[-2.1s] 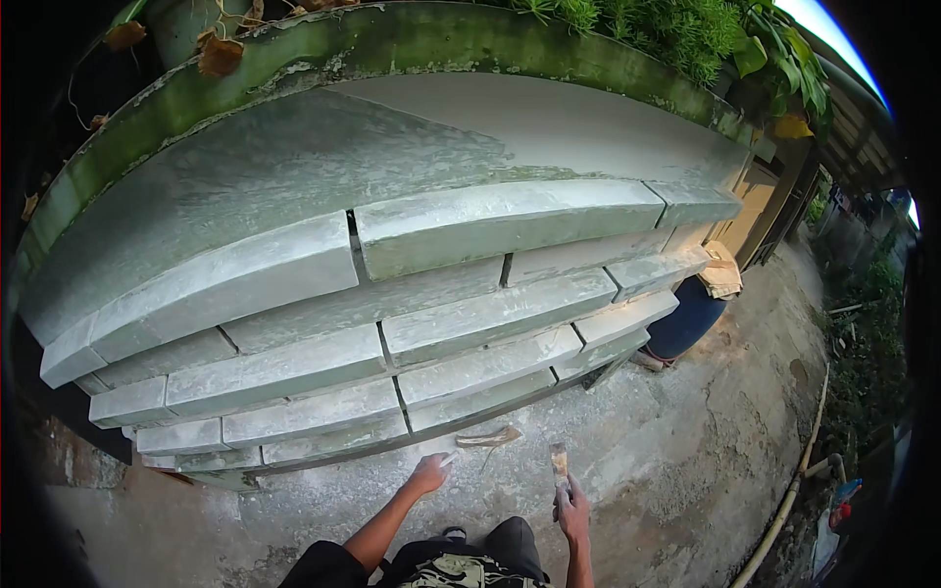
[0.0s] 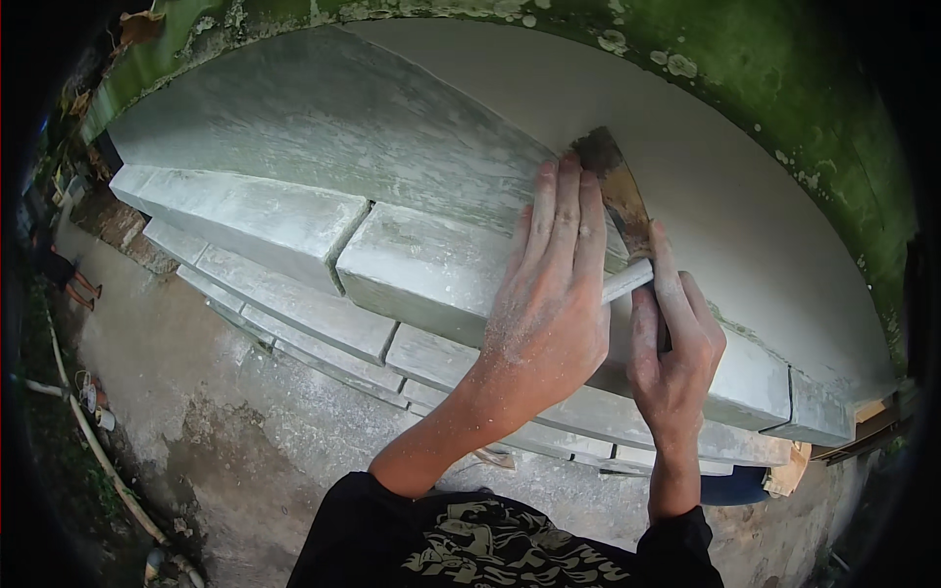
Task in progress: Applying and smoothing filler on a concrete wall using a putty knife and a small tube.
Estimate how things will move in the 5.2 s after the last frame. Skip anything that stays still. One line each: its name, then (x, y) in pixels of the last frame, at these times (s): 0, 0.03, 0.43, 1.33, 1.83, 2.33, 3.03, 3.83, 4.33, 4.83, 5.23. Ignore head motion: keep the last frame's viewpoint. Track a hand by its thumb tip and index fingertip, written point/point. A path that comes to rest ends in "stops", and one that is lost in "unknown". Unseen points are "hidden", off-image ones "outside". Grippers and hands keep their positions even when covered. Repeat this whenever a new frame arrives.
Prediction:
rusty putty knife with black handle: (635, 238) (633, 222) (622, 206) (624, 205) (619, 195) (614, 196) (581, 162) (549, 110) (537, 88) (495, 55) (500, 60)
small white tube: (620, 282) (620, 266) (612, 249) (600, 265) (596, 254) (595, 254) (561, 221) (543, 184) (540, 183) (518, 176) (508, 202)
left hand: (588, 280)/(578, 181) (587, 276)/(577, 177) (567, 255)/(559, 149) (556, 257)/(553, 153) (550, 250)/(548, 141) (550, 250)/(547, 139) (508, 209)/(504, 92) (509, 190)/(492, 83) (503, 190)/(488, 73) (488, 191)/(462, 71) (474, 203)/(451, 97)
right hand: (641, 296)/(655, 223) (640, 288)/(653, 214) (630, 269)/(637, 190) (635, 268)/(640, 187) (634, 259)/(633, 177) (627, 257)/(626, 172) (595, 211)/(577, 125) (586, 181)/(549, 98) (590, 164)/(527, 84) (568, 129)/(489, 61) (562, 111)/(459, 52)

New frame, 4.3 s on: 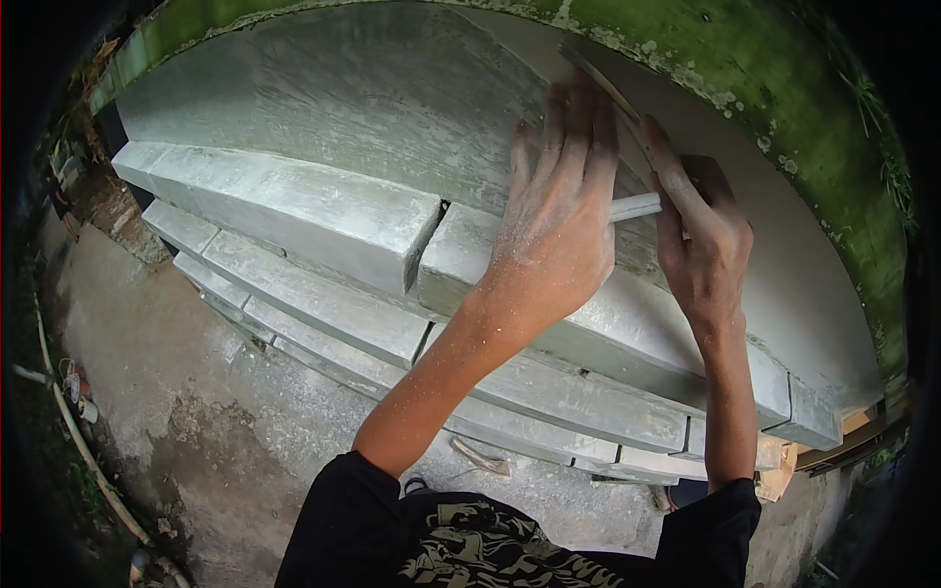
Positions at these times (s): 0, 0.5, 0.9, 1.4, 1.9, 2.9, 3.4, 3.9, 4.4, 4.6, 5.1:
rusty putty knife with black handle: (638, 126) (613, 90) (623, 99) (591, 91) (601, 82) (683, 292) (679, 273) (675, 272) (665, 254) (674, 259) (672, 271)
small white tube: (629, 207) (613, 198) (599, 219) (569, 231) (581, 249) (610, 339) (646, 312) (661, 303) (658, 287) (665, 294) (658, 311)
left hand: (588, 207)/(604, 105) (576, 207)/(582, 97) (560, 215)/(562, 117) (535, 238)/(540, 137) (543, 256)/(554, 148) (568, 333)/(609, 242) (617, 312)/(638, 229) (627, 310)/(637, 228) (617, 304)/(637, 210) (621, 302)/(647, 213) (617, 306)/(645, 215)
right hand: (666, 196)/(640, 124) (656, 165)/(617, 98) (655, 150)/(602, 85) (650, 165)/(590, 93) (656, 157)/(600, 88) (696, 346)/(698, 280) (691, 327)/(692, 272) (689, 325)/(693, 272) (680, 310)/(684, 256) (687, 315)/(690, 262) (686, 313)/(690, 262)

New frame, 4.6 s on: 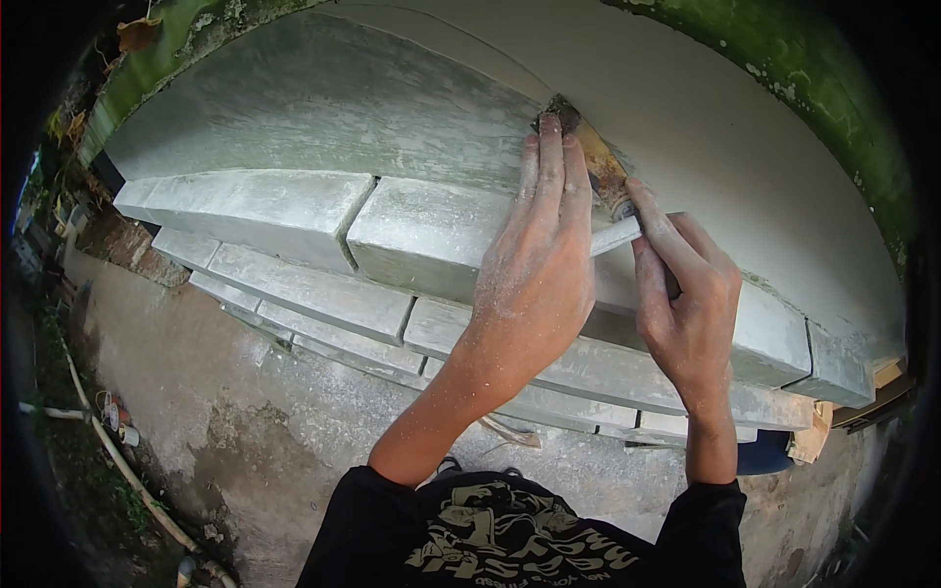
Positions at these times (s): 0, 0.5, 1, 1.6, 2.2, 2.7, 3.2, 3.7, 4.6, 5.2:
rusty putty knife with black handle: (613, 194) (612, 208) (596, 195) (597, 205) (605, 206) (602, 216) (620, 225) (608, 212) (595, 187) (567, 170)
small white tube: (610, 237) (604, 257) (594, 235) (588, 242) (570, 238) (580, 260) (604, 269) (596, 257) (585, 237) (578, 219)
left hand: (563, 253)/(566, 148) (559, 259)/(563, 151) (548, 242)/(556, 133) (538, 240)/(560, 127) (524, 249)/(542, 141) (531, 258)/(553, 156) (553, 253)/(560, 163) (544, 244)/(548, 148) (533, 233)/(540, 132) (528, 222)/(524, 116)
right hand: (643, 259)/(631, 195) (640, 256)/(631, 195) (623, 252)/(617, 189) (624, 248)/(614, 184) (624, 257)/(628, 180) (617, 260)/(614, 189) (634, 257)/(623, 194) (624, 247)/(611, 183) (613, 232)/(602, 166) (603, 221)/(582, 158)

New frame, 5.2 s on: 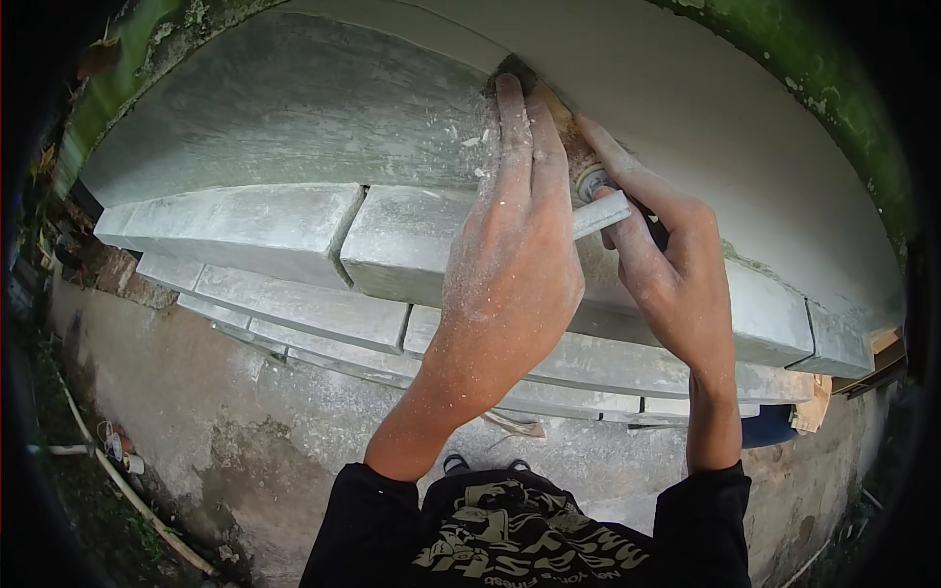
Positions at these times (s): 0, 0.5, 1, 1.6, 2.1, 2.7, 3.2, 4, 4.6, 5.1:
rusty putty knife with black handle: (582, 165) (596, 180) (591, 171) (571, 169) (579, 157) (581, 161) (584, 160) (573, 149) (601, 170) (601, 186)
small white tube: (595, 216) (596, 229) (594, 218) (582, 217) (586, 204) (582, 212) (579, 208) (562, 199) (599, 232) (595, 240)
left hand: (542, 220)/(535, 108) (541, 234)/(545, 120) (534, 214)/(543, 108) (530, 227)/(526, 116) (529, 217)/(525, 103) (528, 202)/(530, 88) (522, 199)/(517, 86) (505, 199)/(507, 86) (542, 224)/(544, 118) (537, 228)/(549, 123)
right hand: (622, 217)/(596, 151) (621, 230)/(603, 162) (613, 232)/(596, 152) (604, 217)/(582, 138) (607, 201)/(589, 131) (609, 194)/(589, 122) (602, 198)/(582, 131) (599, 191)/(588, 124) (624, 218)/(610, 155) (622, 225)/(612, 154)

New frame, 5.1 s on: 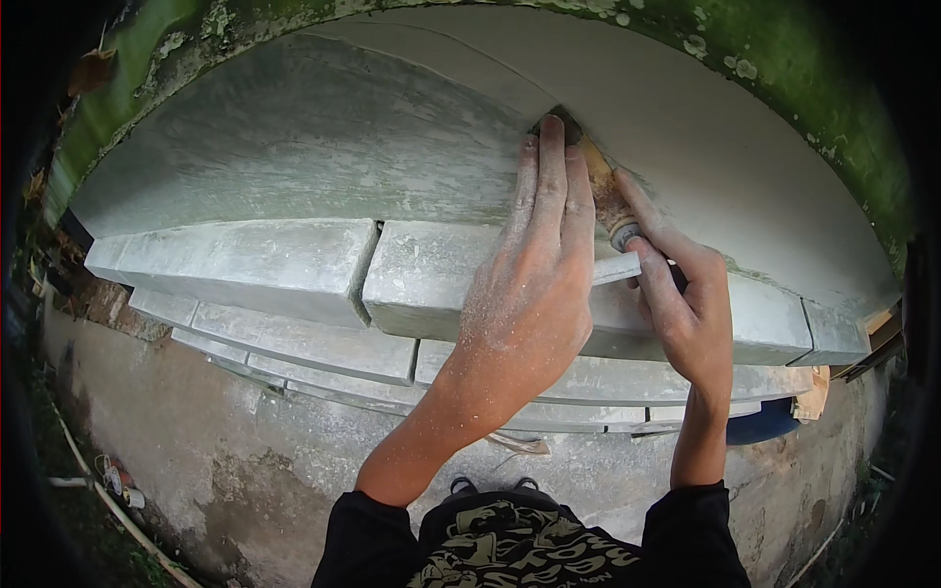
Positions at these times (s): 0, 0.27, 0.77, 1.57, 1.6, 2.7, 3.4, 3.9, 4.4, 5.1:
rusty putty knife with black handle: (615, 215) (592, 189) (606, 194) (582, 175) (588, 184) (598, 178) (584, 164) (588, 181) (589, 196) (553, 141)
small white tube: (612, 269) (600, 242) (604, 250) (577, 225) (582, 235) (590, 226) (577, 216) (566, 241) (565, 251) (549, 202)
left hand: (553, 259)/(564, 155) (549, 242)/(550, 135) (541, 238)/(536, 124) (523, 225)/(511, 99) (523, 227)/(513, 101) (534, 231)/(526, 109) (518, 226)/(514, 108) (503, 231)/(517, 117) (501, 233)/(514, 119) (497, 218)/(501, 93)
right hand: (635, 251)/(622, 182) (624, 233)/(606, 167) (618, 224)/(597, 162) (600, 198)/(575, 133) (603, 205)/(580, 138) (637, 236)/(612, 168) (613, 212)/(590, 146) (613, 229)/(598, 162) (610, 239)/(599, 163) (586, 201)/(570, 135)

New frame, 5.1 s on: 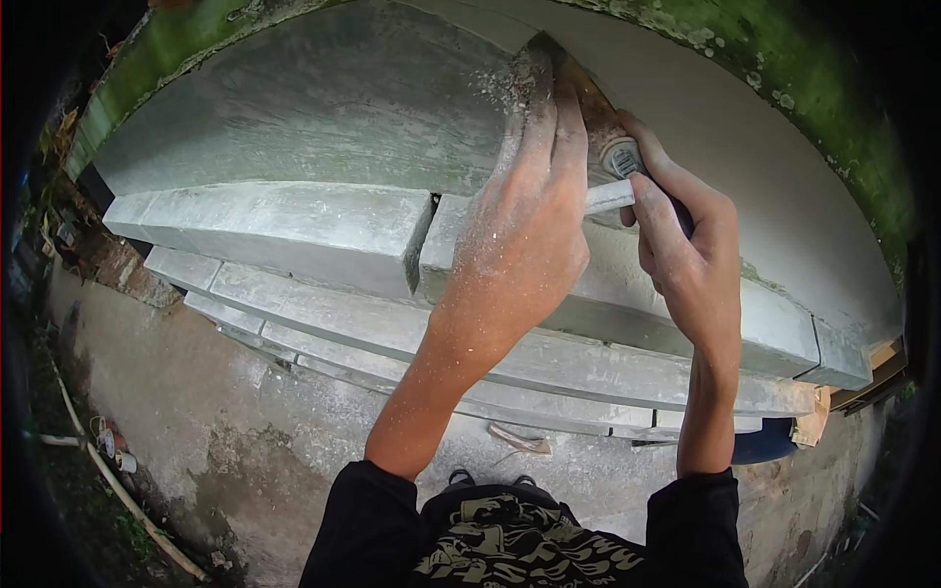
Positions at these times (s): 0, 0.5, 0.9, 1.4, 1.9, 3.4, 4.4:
rusty putty knife with black handle: (613, 144) (629, 174) (626, 170) (641, 175) (617, 160) (489, 461) (549, 106)
small white tube: (604, 197) (621, 230) (613, 216) (623, 216) (601, 201) (407, 459) (426, 233)
left hand: (554, 207)/(572, 96) (564, 220)/(579, 112) (559, 223)/(570, 114) (564, 210)/(574, 102) (544, 213)/(555, 89) (409, 456)/(410, 447) (408, 200)/(437, 104)
right hand: (639, 199)/(626, 141) (658, 215)/(644, 157) (652, 209)/(638, 154) (658, 207)/(635, 153) (637, 216)/(616, 156) (497, 469)/(496, 469) (581, 147)/(571, 83)

